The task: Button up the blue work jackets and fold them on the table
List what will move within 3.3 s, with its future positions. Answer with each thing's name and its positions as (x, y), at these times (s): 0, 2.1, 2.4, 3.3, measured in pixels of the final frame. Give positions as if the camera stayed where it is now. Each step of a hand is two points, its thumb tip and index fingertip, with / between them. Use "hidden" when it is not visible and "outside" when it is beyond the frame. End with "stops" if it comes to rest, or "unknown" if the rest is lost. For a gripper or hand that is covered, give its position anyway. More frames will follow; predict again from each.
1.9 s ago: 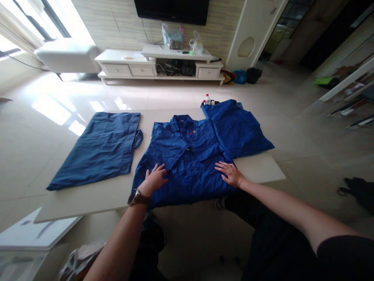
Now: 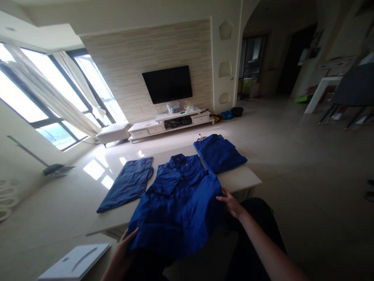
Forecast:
blue work jacket: (178, 205) (179, 202) (191, 195) (213, 118)
left hand: (142, 240)/(141, 229) (172, 228)/(178, 224) (154, 217)/(153, 211) (166, 108)/(169, 108)
right hand: (215, 202)/(214, 194) (206, 190)/(204, 189) (226, 179)/(224, 175) (247, 119)/(249, 119)

